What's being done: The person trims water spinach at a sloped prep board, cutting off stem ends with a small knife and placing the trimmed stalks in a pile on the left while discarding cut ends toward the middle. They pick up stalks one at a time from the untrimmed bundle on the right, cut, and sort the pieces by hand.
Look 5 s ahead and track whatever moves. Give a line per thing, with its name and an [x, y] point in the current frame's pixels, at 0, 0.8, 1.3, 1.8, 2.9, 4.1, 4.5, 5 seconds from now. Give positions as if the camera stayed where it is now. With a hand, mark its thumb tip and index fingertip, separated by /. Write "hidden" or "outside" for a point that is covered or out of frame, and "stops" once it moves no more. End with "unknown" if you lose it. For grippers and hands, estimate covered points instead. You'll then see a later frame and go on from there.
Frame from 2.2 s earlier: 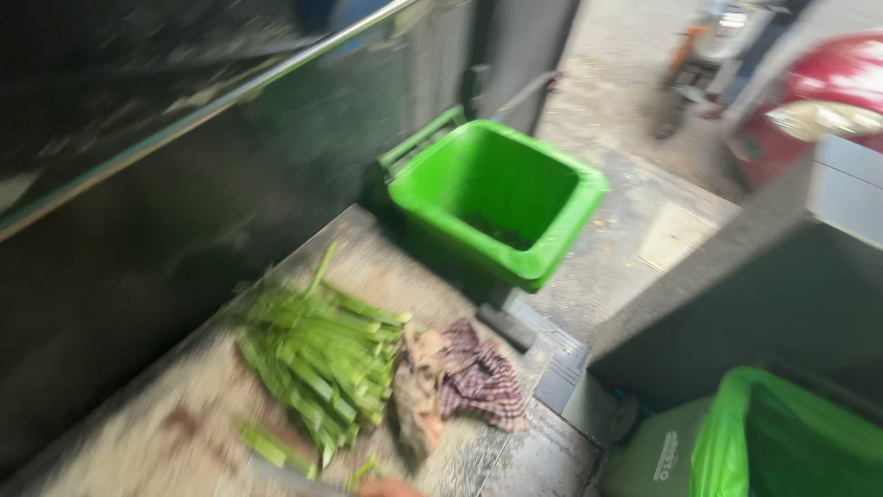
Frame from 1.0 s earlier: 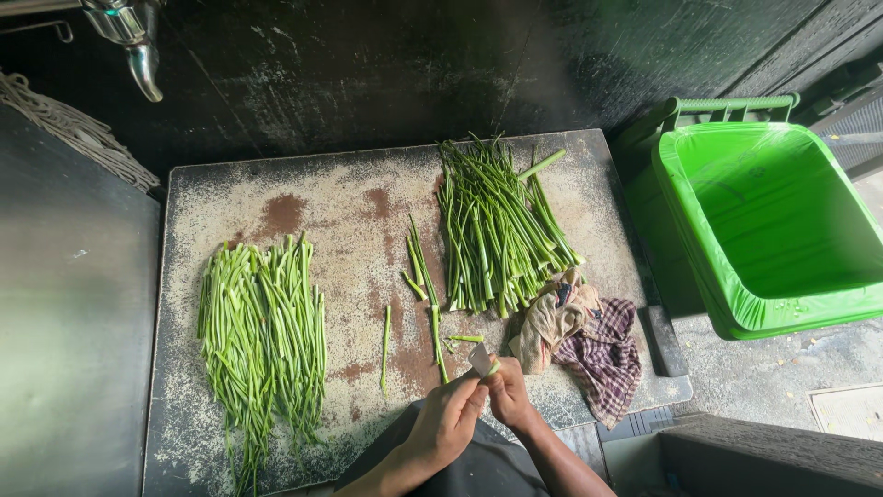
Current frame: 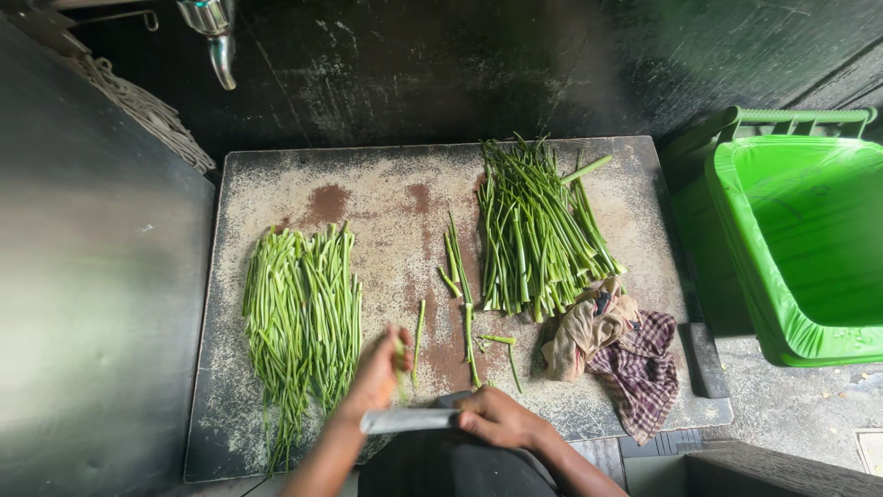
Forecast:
small knife: [418, 420] [511, 389] [519, 370] [528, 335] [511, 361] [403, 427] [424, 407] [495, 315]
thin water spinach strip: [418, 340] [366, 334] [368, 332] [368, 332] [368, 332] hidden hidden hidden
water spinach stalk: [469, 342] [469, 342] [465, 354] [530, 368] [555, 353] [434, 381] [369, 340] [433, 353]
left hand: [391, 326]/[409, 345] [364, 350]/[366, 315] [463, 315]/[457, 316] [510, 383]/[523, 350] [528, 385]/[528, 377] [444, 315]/[449, 308] [379, 286]/[371, 285] [447, 330]/[454, 308]
right hand: [461, 424]/[479, 427] [523, 420]/[524, 440] [527, 403]/[524, 422] [518, 375]/[514, 362] [535, 373]/[525, 380] [452, 411]/[475, 428] [456, 415]/[476, 426] [500, 361]/[500, 373]

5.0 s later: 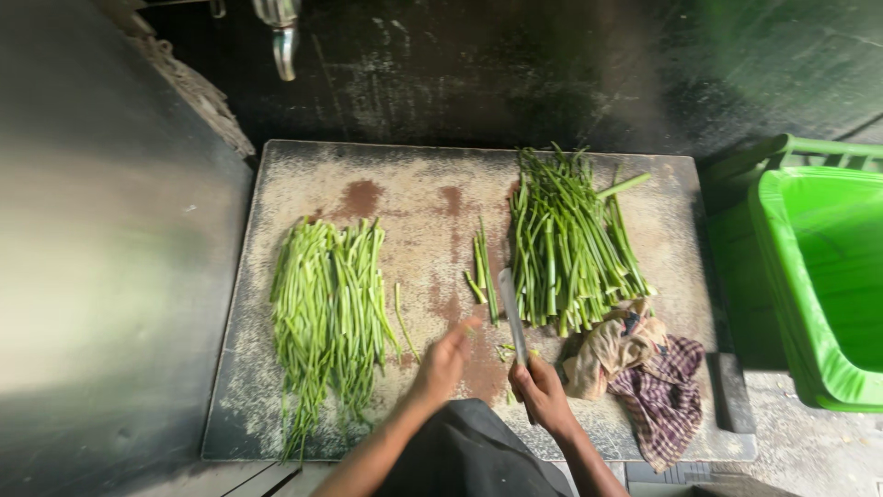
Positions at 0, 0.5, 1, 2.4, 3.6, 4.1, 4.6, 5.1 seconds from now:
small knife: [515, 323] [543, 357] [548, 345] [486, 362] [499, 410] [539, 366] [550, 381] [566, 375]
water spinach stalk: [459, 355] [531, 383] [540, 376] [501, 400] hidden hidden hidden hidden
water spinach stalk: [479, 261] [479, 261] [479, 261] [479, 261] [477, 265] [486, 352] [540, 394] [563, 398]
left hand: [467, 334]/[476, 313] [528, 393]/[539, 378] [533, 392]/[542, 367] [508, 361]/[522, 361] [483, 311]/[499, 305] [488, 328]/[497, 328] [533, 394]/[549, 379] [556, 411]/[568, 382]
right hand: [517, 370]/[515, 382] [537, 389]/[522, 382] [546, 383]/[531, 378] [513, 383]/[509, 397] [520, 441]/[527, 460] [543, 404]/[537, 417] [544, 396]/[541, 387] [564, 400]/[550, 393]

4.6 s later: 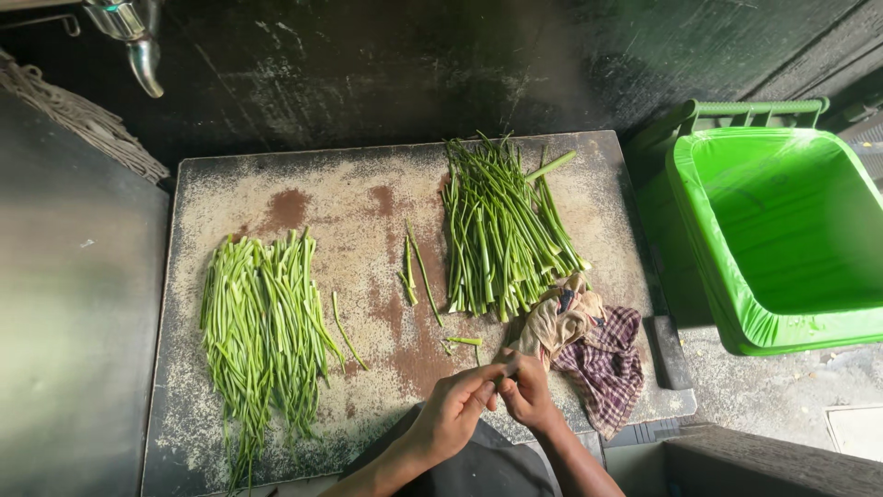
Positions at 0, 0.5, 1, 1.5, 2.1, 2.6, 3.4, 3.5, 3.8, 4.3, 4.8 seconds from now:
small knife: [508, 369] [524, 360] [508, 364] [490, 359] [440, 369] [384, 422] [514, 376] [508, 375] [495, 365] [515, 380] [528, 379]
water spinach stalk: [494, 385] [515, 386] [520, 375] [513, 356] [462, 386] [344, 346] [326, 289] [326, 289] hidden hidden hidden
thin water spinach stalk: [424, 277] [424, 277] [424, 277] [424, 277] [424, 277] [424, 277] [430, 315] [379, 381] [343, 333] hidden hidden
short thick stem piece: [407, 287] [407, 287] [407, 287] [407, 287] [407, 287] [407, 287] [407, 287] [407, 287] [407, 287] [407, 287] [437, 273]
thin curved water spinach strip: [344, 331] [344, 331] [344, 331] [344, 331] [344, 331] [344, 331] [344, 331] [344, 331] [344, 331] [342, 351] hidden
left hand: [490, 385]/[505, 368] [511, 400]/[520, 369] [511, 388]/[519, 359] [498, 385]/[502, 371] [463, 351]/[474, 350] [341, 286]/[360, 300] [426, 318]/[430, 313] [392, 309]/[392, 297] [358, 299]/[336, 268] [349, 345]/[357, 305] [412, 271]/[421, 265]
right hand: [502, 385]/[501, 376] [522, 386]/[512, 380] [517, 380]/[505, 380] [507, 368]/[501, 373] [471, 383]/[469, 385] [423, 435]/[437, 427] [515, 410]/[505, 426] [508, 403]/[501, 420] [499, 395]/[496, 413] [512, 414]/[506, 433] [521, 410]/[514, 426]

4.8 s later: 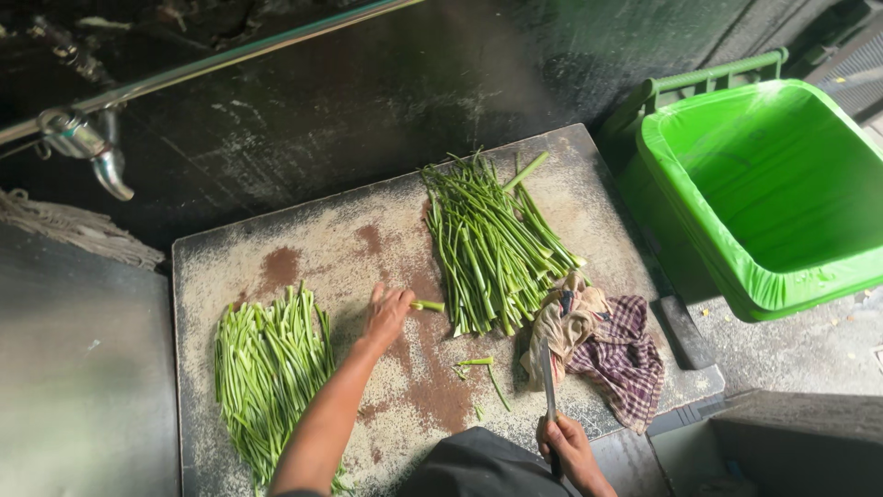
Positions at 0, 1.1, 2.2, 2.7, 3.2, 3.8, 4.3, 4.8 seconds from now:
small knife: [548, 385] [518, 359] [508, 376] [531, 369] [538, 382] [517, 388] [518, 381] [508, 385]
short thick stem piece: [426, 305] [521, 388] [448, 374] [496, 402] [501, 409] [505, 404] [508, 395] [509, 383]
short thin stem piece: [410, 297] [425, 274] stops
left hand: [412, 301]/[421, 293] [518, 404]/[518, 383] [463, 342]/[481, 358] [514, 402]/[519, 359] [525, 407]/[529, 366] [522, 411]/[522, 373] [520, 413]/[521, 383] [515, 412]/[514, 388]
right hand: [547, 419]/[543, 436] [532, 382]/[524, 392] [516, 409]/[521, 418] [524, 392]/[527, 374] [529, 394]/[538, 381] [536, 389]/[538, 386] [526, 387]/[521, 391] [521, 395]/[510, 398]

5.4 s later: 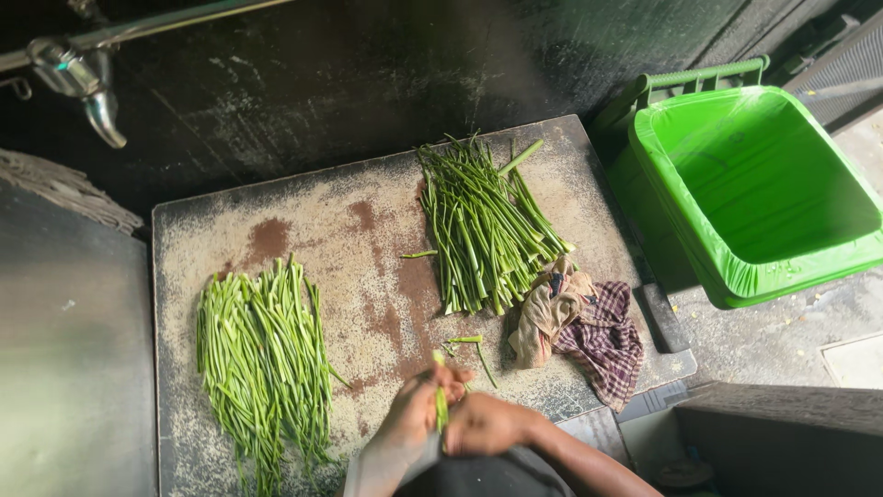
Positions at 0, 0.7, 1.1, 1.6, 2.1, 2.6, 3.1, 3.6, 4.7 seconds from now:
small knife: [407, 456] [480, 399] [517, 380] [531, 371] [525, 370] [519, 369] [514, 368] [507, 362] [474, 385]
short thick stem piece: [440, 393] [315, 315] [315, 315] [315, 315] [315, 315] [315, 315] hidden hidden hidden
water spinach stalk: hidden hidden [458, 283] [518, 384] [530, 381] [541, 375] [535, 363] [529, 358] [498, 376]
left hand: [439, 366]/[445, 377] [443, 308]/[439, 294] [474, 287]/[480, 291] [524, 404]/[520, 373] [535, 400]/[531, 368] [536, 396]/[536, 366] [525, 390]/[527, 372] [519, 387]/[520, 374] [502, 318]/[514, 336]
right hand: [451, 441]/[470, 441] [505, 432]/[505, 451] [527, 409]/[520, 425] [526, 386]/[525, 370] [538, 382]/[534, 379] [543, 380]/[535, 380] [533, 371]/[530, 379] [525, 375]/[523, 380] [506, 388]/[504, 389]

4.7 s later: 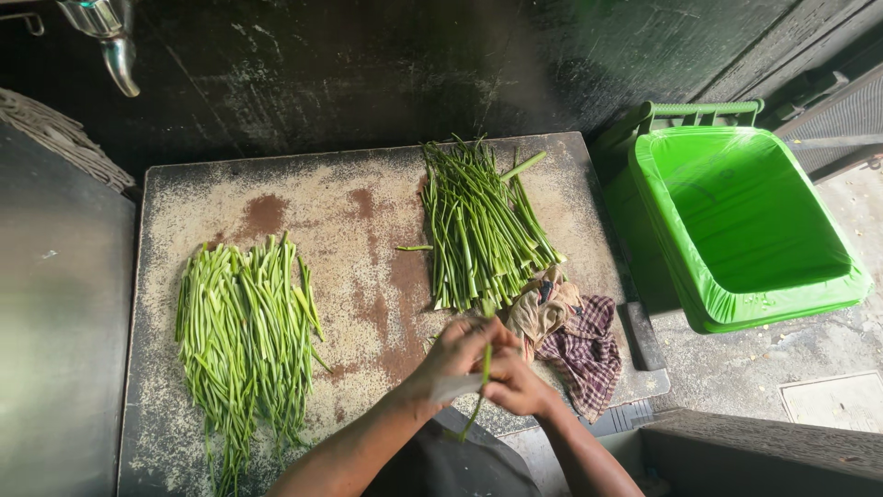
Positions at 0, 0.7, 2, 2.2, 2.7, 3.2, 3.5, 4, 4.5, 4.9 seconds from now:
small knife: [457, 387] [366, 480] [504, 365] [509, 369] [509, 366] [508, 362] [507, 359] [486, 370] [422, 386] [387, 472]
water spinach stalk: [483, 380] [348, 386] hidden hidden [324, 359] [324, 359] [324, 359] [324, 359] [324, 359] hidden
water spinach stalk: hidden hidden [411, 275] [420, 291] [508, 393] [514, 378] [520, 364] [511, 358] [471, 356] [394, 357]
left hand: [493, 323]/[502, 341] [333, 301]/[352, 308] [412, 306]/[421, 315] [426, 320]/[432, 325] [497, 405]/[516, 374] [501, 398]/[511, 361] [498, 396]/[505, 360] [497, 395]/[502, 376] [464, 305]/[478, 333] [367, 262]/[383, 282]
right hand: [489, 392]/[485, 393] [391, 486]/[413, 465] [506, 398]/[497, 414] [510, 388]/[499, 404] [512, 398]/[508, 386] [515, 387]/[497, 385] [517, 376]/[496, 379] [502, 384]/[489, 384] [473, 378]/[480, 379] [412, 444]/[440, 436]

